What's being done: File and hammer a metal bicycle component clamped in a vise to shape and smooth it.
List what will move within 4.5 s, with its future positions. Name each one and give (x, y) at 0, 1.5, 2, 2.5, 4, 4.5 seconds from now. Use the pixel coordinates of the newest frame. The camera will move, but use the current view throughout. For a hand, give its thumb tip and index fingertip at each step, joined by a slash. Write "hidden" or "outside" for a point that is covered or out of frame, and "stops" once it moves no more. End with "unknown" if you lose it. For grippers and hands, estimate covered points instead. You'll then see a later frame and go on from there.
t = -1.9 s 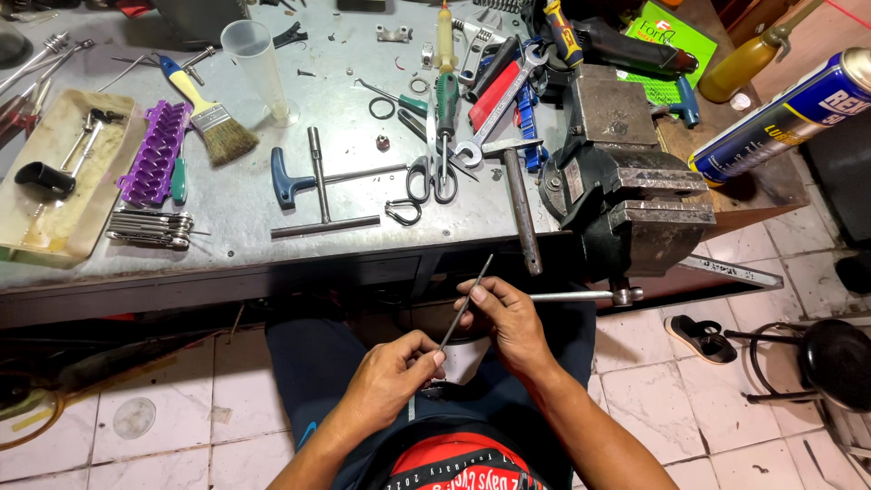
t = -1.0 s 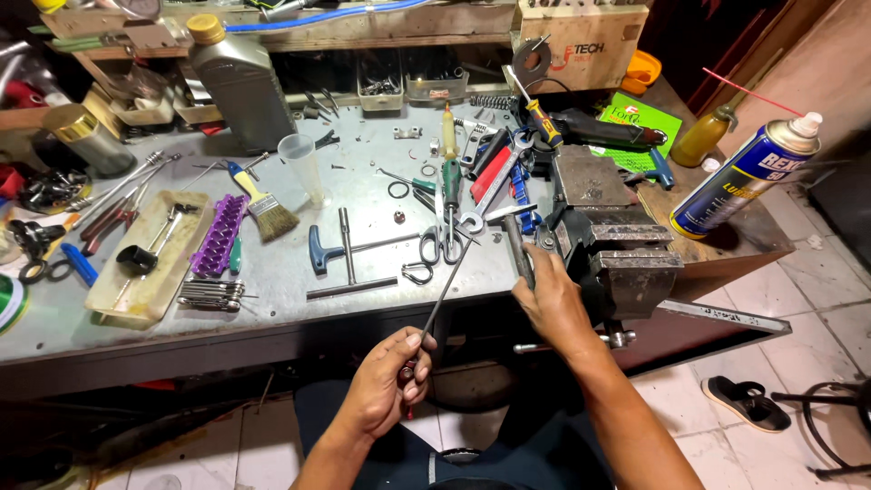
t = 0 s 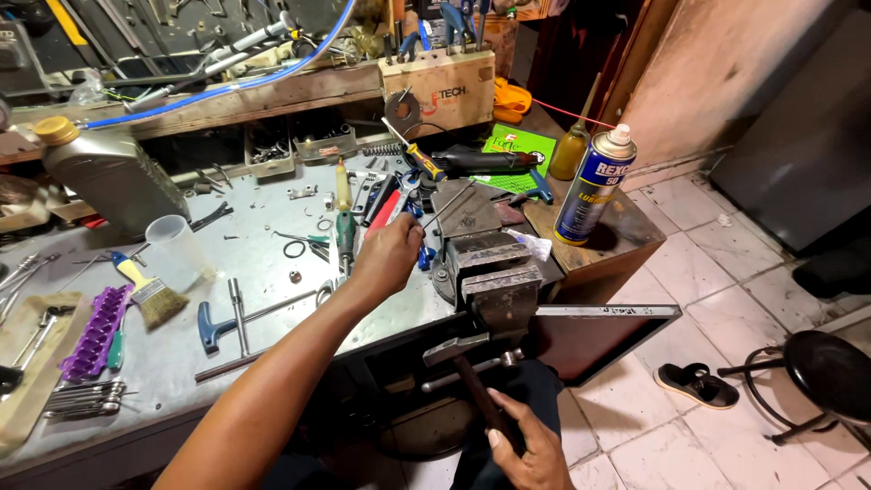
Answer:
thin metal skewer rod: (444, 208) (467, 212) (460, 213) (457, 213) (435, 218) (459, 217)
hammer with dark handle: (479, 395) (447, 463) hidden hidden (456, 469) (453, 467)
left hand: (418, 225)/(415, 241) (446, 243)/(438, 246) (444, 244)/(432, 244) (425, 251)/(428, 249) (377, 257)/(406, 238) (444, 243)/(430, 253)
right hand: (493, 433)/(494, 393) (467, 475)/(455, 459) unknown

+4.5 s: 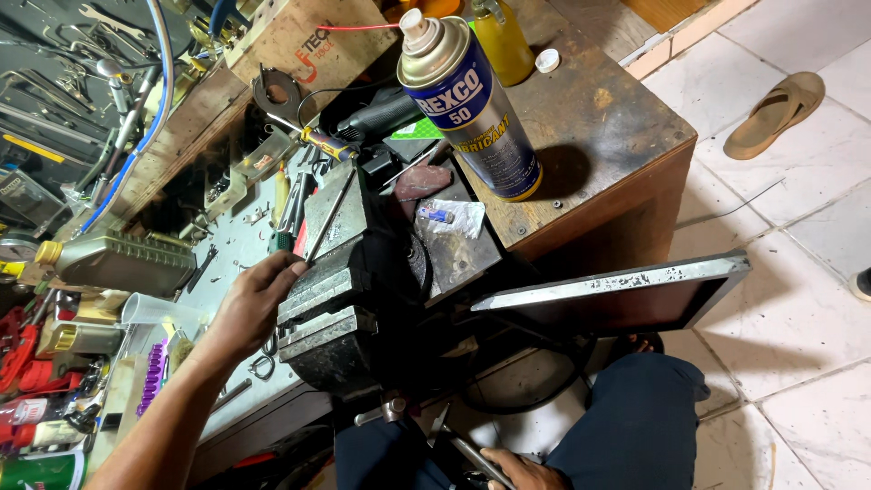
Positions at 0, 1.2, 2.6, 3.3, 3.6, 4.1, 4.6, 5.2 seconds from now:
hammer with dark handle: (474, 456) (337, 176) (525, 319) (522, 326) (526, 323) (529, 322) (408, 236) (323, 190)
left hand: (300, 267)/(307, 275) (304, 256)/(309, 277) (304, 259)/(307, 277) (262, 287)/(289, 257) (287, 307)/(291, 263) (300, 262)/(307, 281) (302, 258)/(311, 277) (305, 252)/(303, 275)
right hand: (489, 481)/(484, 447) (389, 204)/(353, 167) (512, 338)/(514, 313) (520, 349)/(536, 356) (524, 346)/(538, 353) (526, 344)/(542, 353) (451, 270)/(430, 229) (380, 212)/(326, 180)

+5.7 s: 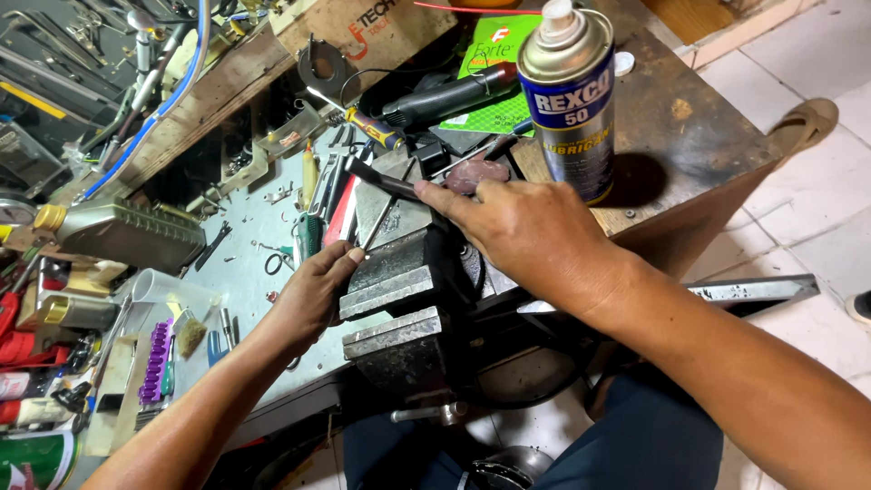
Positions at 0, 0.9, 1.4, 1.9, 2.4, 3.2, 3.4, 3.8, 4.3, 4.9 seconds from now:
thin metal skewer rod: (382, 215) (382, 214) (379, 214) (376, 217) (378, 216) (331, 227) (299, 273) (267, 329) (334, 433) (383, 436)
hammer with dark handle: (403, 189) (541, 350) (541, 329) (404, 170) (396, 162) (436, 214) (400, 211) (382, 214) (352, 246) (352, 246)
small red end nut: (272, 295) (272, 295) (272, 295) (272, 295) (272, 295) (272, 295) (272, 295) (272, 295) (272, 295) (259, 349)
left hand: (358, 251)/(356, 272) (353, 263)/(360, 277) (354, 264)/(356, 275) (352, 262)/(357, 265) (353, 261)/(355, 273) (322, 270)/(346, 285) (292, 316)/(315, 331) (277, 374)/(295, 371) (293, 475)/(323, 463) (271, 301)/(268, 299)
right hand: (458, 219)/(418, 183) (553, 377)/(555, 346) (553, 355)/(555, 317) (464, 208)/(422, 170) (454, 209)/(413, 164) (460, 236)/(450, 206) (433, 233)/(424, 203) (416, 226)/(406, 192) (334, 458)/(333, 435) (391, 461)/(385, 445)

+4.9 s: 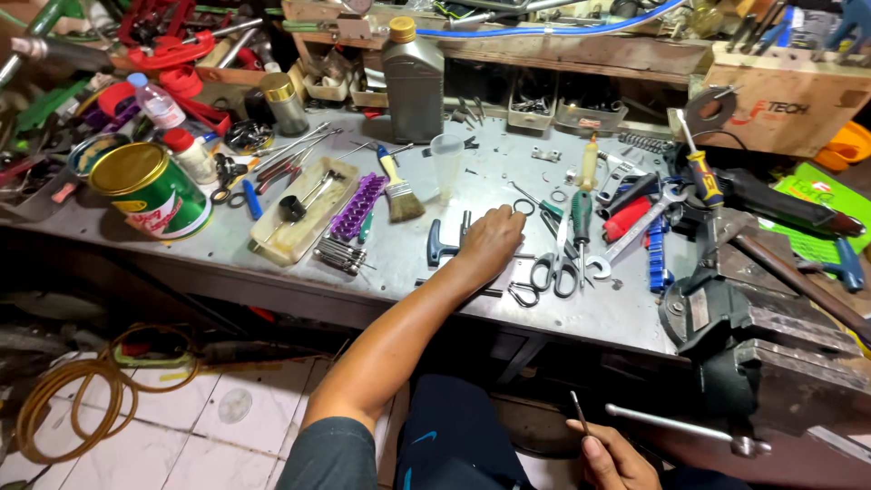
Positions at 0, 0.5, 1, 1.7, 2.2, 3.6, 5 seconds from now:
thin metal skewer rod: (581, 416) (556, 387) (542, 391) (547, 416) (547, 409) (562, 423) (550, 388)
small red end nut: (519, 274) (525, 320) (516, 369) (538, 385) (544, 380) (593, 409) (570, 378)
left hand: (509, 236)/(512, 234) (522, 319)/(522, 308) (516, 372)/(518, 365) (536, 392)/(548, 376) (544, 397)/(552, 378) (554, 414)/(566, 410) (546, 391)/(551, 392)
right hand: (588, 442)/(573, 424) (569, 409)/(563, 397) (556, 408)/(556, 397) (552, 428)/(546, 429) (545, 417)/(544, 430) (563, 390)/(561, 354) (569, 382)/(564, 359)

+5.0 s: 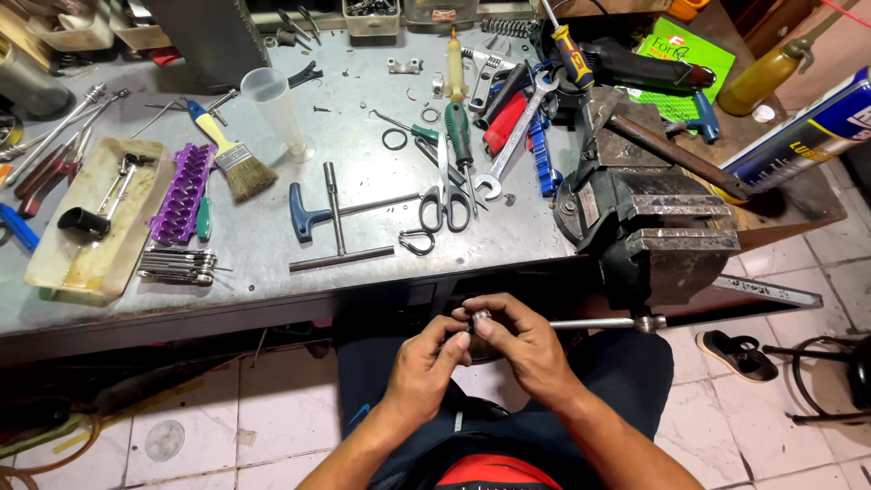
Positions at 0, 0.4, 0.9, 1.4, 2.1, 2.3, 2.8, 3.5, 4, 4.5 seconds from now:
thin metal skewer rod: (465, 332) (453, 314) (455, 320) (447, 320) (406, 288) (423, 277) (338, 307) (346, 339) (350, 356) hidden
small red end nut: (482, 317) (505, 301) (503, 306) (481, 284) (448, 250) (428, 222) (369, 265) (370, 321) (370, 349) hidden
left hand: (462, 338)/(468, 334) (421, 325)/(416, 324) (426, 332)/(422, 328) (417, 332)/(412, 329) (389, 319)/(396, 308) (406, 320)/(412, 307) (321, 337)/(332, 326) (342, 377)/(346, 374) (346, 374)/(351, 378) (355, 372)/(363, 372)
right hand: (481, 322)/(472, 297) (502, 313)/(496, 294) (503, 303)/(497, 300) (495, 302)/(490, 303) (470, 293)/(456, 303) (428, 340)/(417, 335) (413, 308)/(399, 303) (355, 354)/(362, 348) (369, 357)/(370, 352) (392, 351)/(393, 354)

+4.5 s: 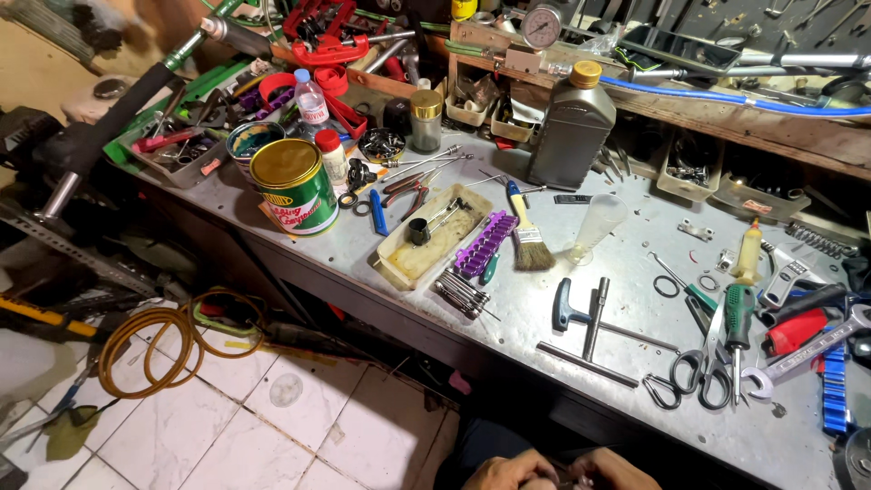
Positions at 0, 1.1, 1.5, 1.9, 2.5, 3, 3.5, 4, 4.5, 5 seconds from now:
thin metal skewer rod: hidden outside outside outside outside outside (586, 456) (599, 457) (598, 474) (586, 471)
left hand: (550, 481)/(550, 484) outside outside outside outside outside (599, 470)/(599, 466) (504, 272)/(505, 260) (438, 222)/(457, 208) (530, 317)/(534, 303)
right hand: (575, 480)/(572, 482) outside outside outside outside outside outside/(568, 488) outside outside outside

